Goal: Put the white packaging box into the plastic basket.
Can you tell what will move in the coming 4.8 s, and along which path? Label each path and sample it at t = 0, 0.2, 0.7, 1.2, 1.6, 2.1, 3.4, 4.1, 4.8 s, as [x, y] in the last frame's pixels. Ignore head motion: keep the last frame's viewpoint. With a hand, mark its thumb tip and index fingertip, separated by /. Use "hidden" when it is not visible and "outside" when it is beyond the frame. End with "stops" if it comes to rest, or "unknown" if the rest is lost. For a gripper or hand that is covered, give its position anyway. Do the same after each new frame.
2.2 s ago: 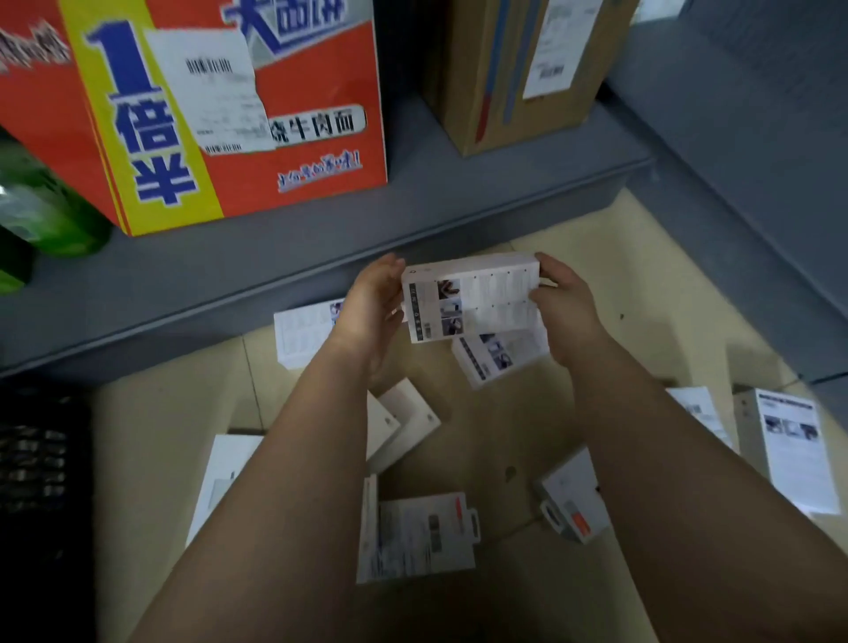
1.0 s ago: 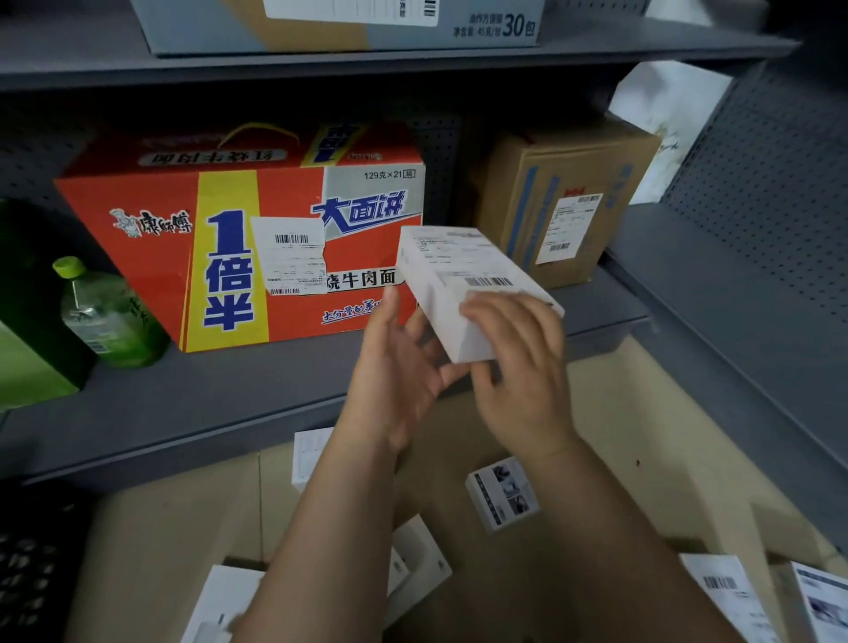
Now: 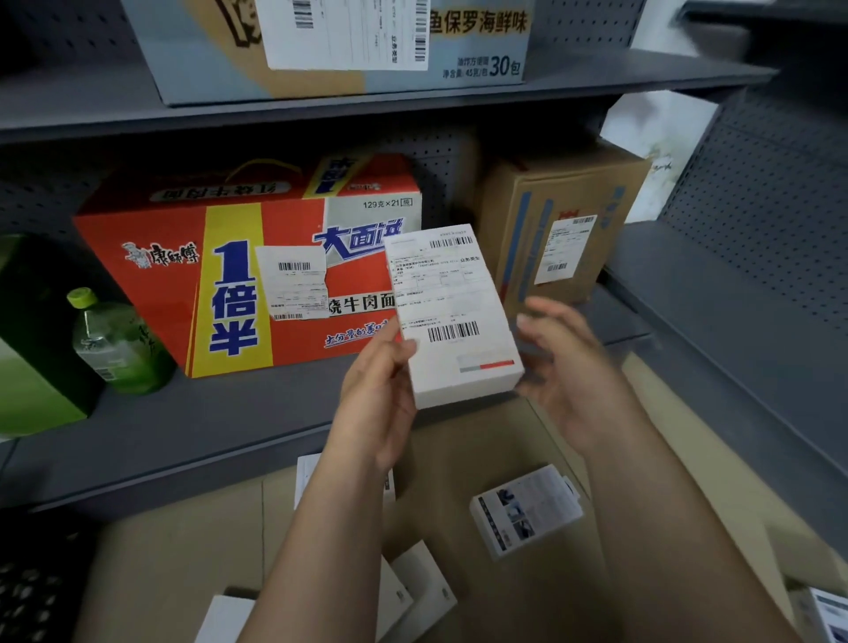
white power bank box with hang tab and red stripe: [450, 314] [462, 305] [477, 269] outside hidden hidden hidden hidden hidden
left hand: [415, 347]/[421, 315] [424, 336]/[413, 305] [430, 314]/[426, 291] [278, 52]/[294, 30] unknown
right hand: [510, 324]/[516, 301] [494, 342]/[498, 315] [519, 324]/[518, 296] [472, 77]/[480, 6] unknown

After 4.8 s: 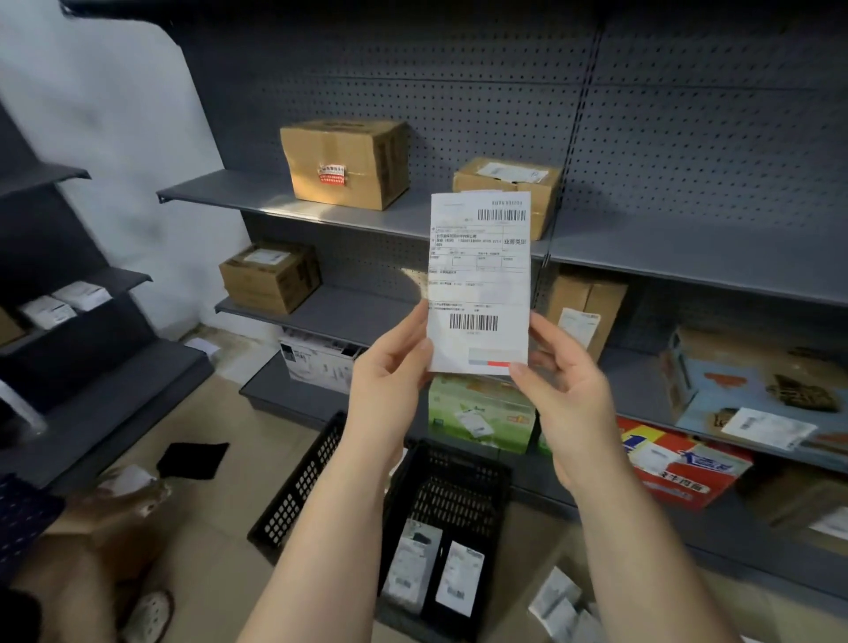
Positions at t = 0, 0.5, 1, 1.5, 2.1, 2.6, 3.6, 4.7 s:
white power bank box with hang tab and red stripe: [478, 282] [471, 262] [443, 300] [488, 356] [472, 449] [456, 472] [426, 535] [418, 580]
left hand: [434, 342]/[434, 302] [433, 309]/[434, 276] [402, 338]/[416, 308] [447, 380]/[455, 359] [448, 466]/[448, 449] [439, 494]/[440, 464] [420, 495]/[413, 511] [420, 507]/[417, 530]
right hand: [511, 367]/[528, 312] [494, 331]/[508, 291] [454, 366]/[467, 332] [489, 404]/[504, 380] [477, 480]/[483, 464] [461, 502]/[469, 485] [437, 498]/[435, 515] [432, 507]/[437, 519]

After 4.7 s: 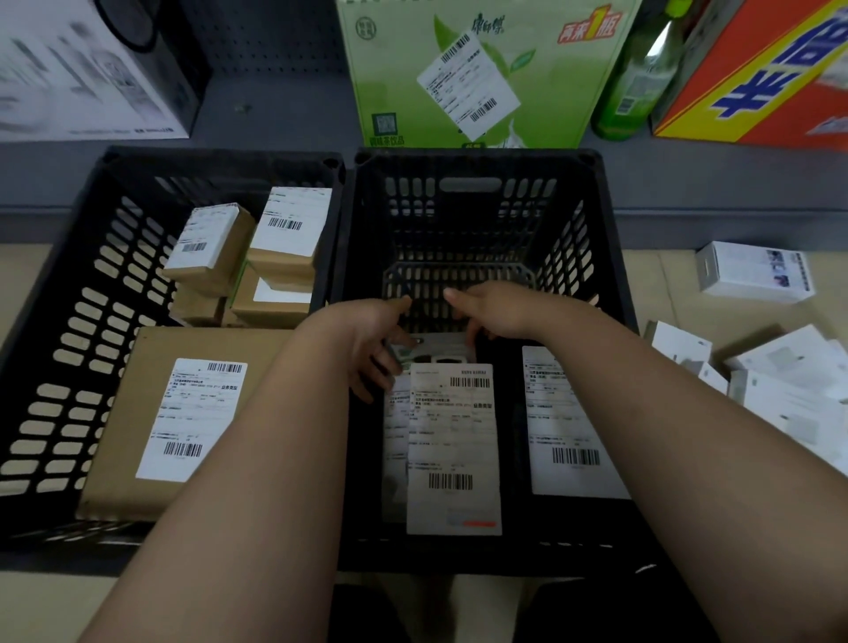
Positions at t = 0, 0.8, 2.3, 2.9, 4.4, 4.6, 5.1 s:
flat white charger box with shipping label: [792, 418] [792, 418] [813, 416] outside [567, 103] [573, 94] [523, 173]
left hand: [409, 299]/[414, 351] [594, 212]/[591, 187] [780, 371]/[786, 388] [818, 140]/[810, 178] [465, 107]/[454, 108] [479, 115]/[467, 92] [454, 203]/[445, 166]
right hand: [440, 287]/[454, 313] [754, 204]/[764, 174] outside outside [652, 145]/[646, 132] [644, 151]/[655, 121] [601, 197]/[583, 190]

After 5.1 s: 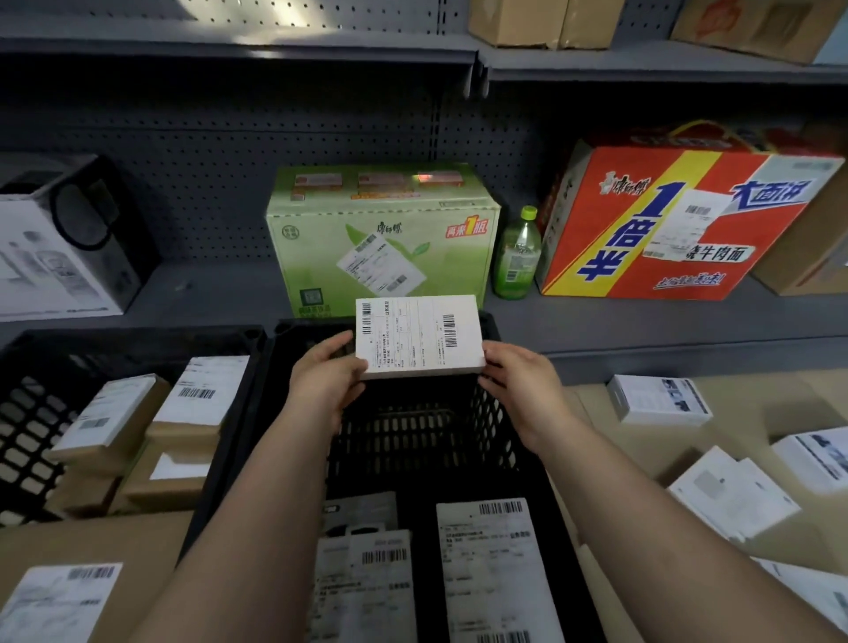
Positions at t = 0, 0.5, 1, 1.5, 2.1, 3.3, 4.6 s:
flat white charger box with shipping label: [419, 335] [406, 388] [415, 417] [423, 473] stops
flat white charger box with shipping label: hidden hidden hidden hidden hidden [687, 557] [646, 385]
left hand: [362, 363]/[354, 331] [350, 411]/[361, 391] [359, 401]/[380, 418] [362, 396]/[379, 416] [417, 340]/[435, 346] [690, 469]/[683, 456] [609, 327]/[605, 354]
right hand: [487, 351]/[474, 346] [453, 355]/[433, 383] [450, 382]/[441, 410] [449, 383]/[456, 411] [465, 373]/[470, 339] [715, 536]/[715, 515] [703, 366]/[683, 366]

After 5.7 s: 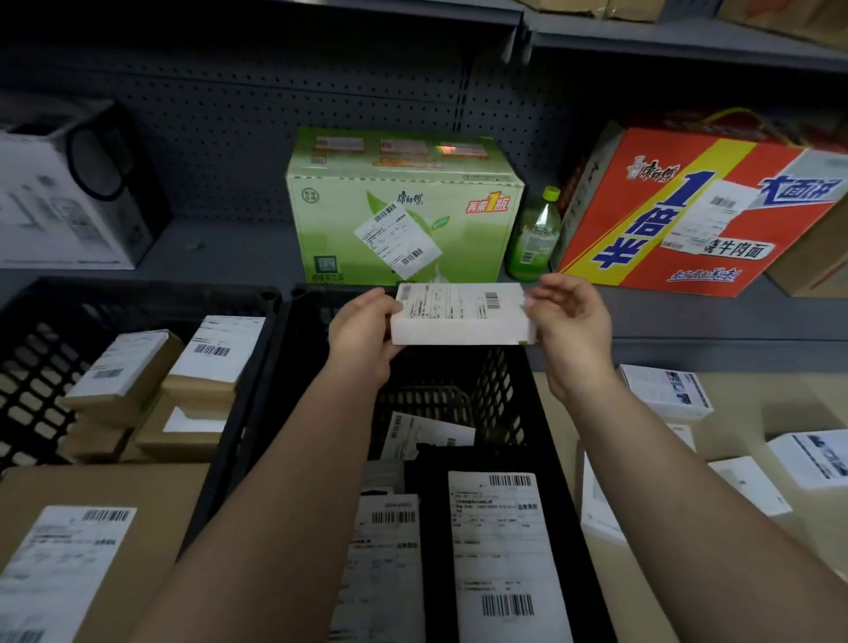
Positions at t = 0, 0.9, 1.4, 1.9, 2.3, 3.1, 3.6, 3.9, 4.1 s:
flat white charger box with shipping label: [462, 313] [423, 351] [412, 391] [424, 417] [426, 416] [436, 426] [443, 429] [444, 433] [446, 437]
left hand: [399, 310]/[388, 293] [358, 334]/[379, 329] [347, 359]/[376, 377] [374, 370]/[390, 392] [410, 368]/[397, 352] [401, 456]/[432, 395] [432, 454]/[436, 401] [431, 461]/[429, 399] [431, 463]/[430, 402]
right hand: [524, 307]/[538, 284] [478, 336]/[468, 342] [450, 350]/[445, 371] [448, 356]/[444, 373] [424, 408]/[428, 355] [444, 428]/[419, 354] [439, 425]/[419, 353] [436, 435]/[418, 358] [435, 436]/[419, 359]

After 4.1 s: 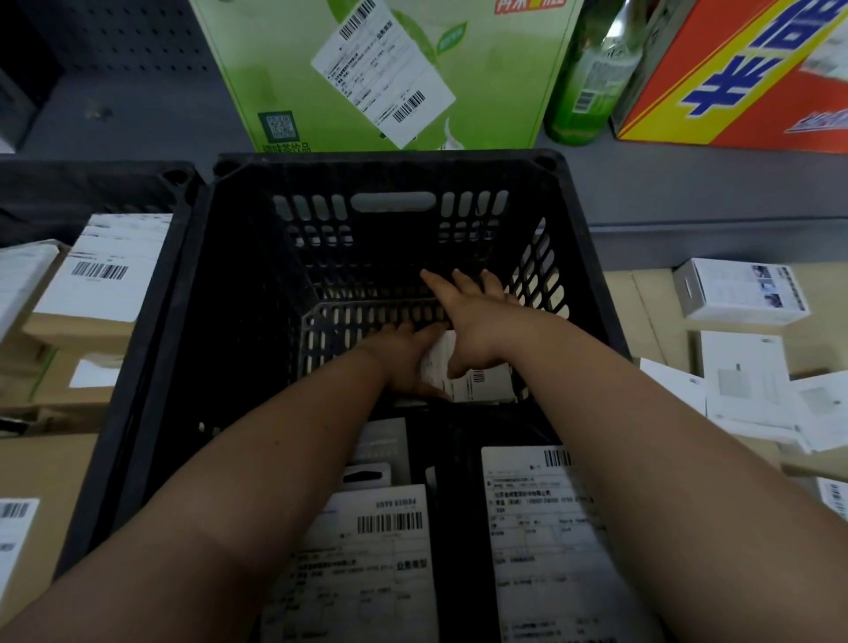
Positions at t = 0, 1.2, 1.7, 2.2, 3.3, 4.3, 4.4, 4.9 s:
left hand: [446, 400]/[443, 320] [443, 352]/[436, 278] [377, 230]/[386, 232] unknown
right hand: [451, 373]/[425, 267] [453, 368]/[422, 267] [457, 238]/[464, 184] unknown

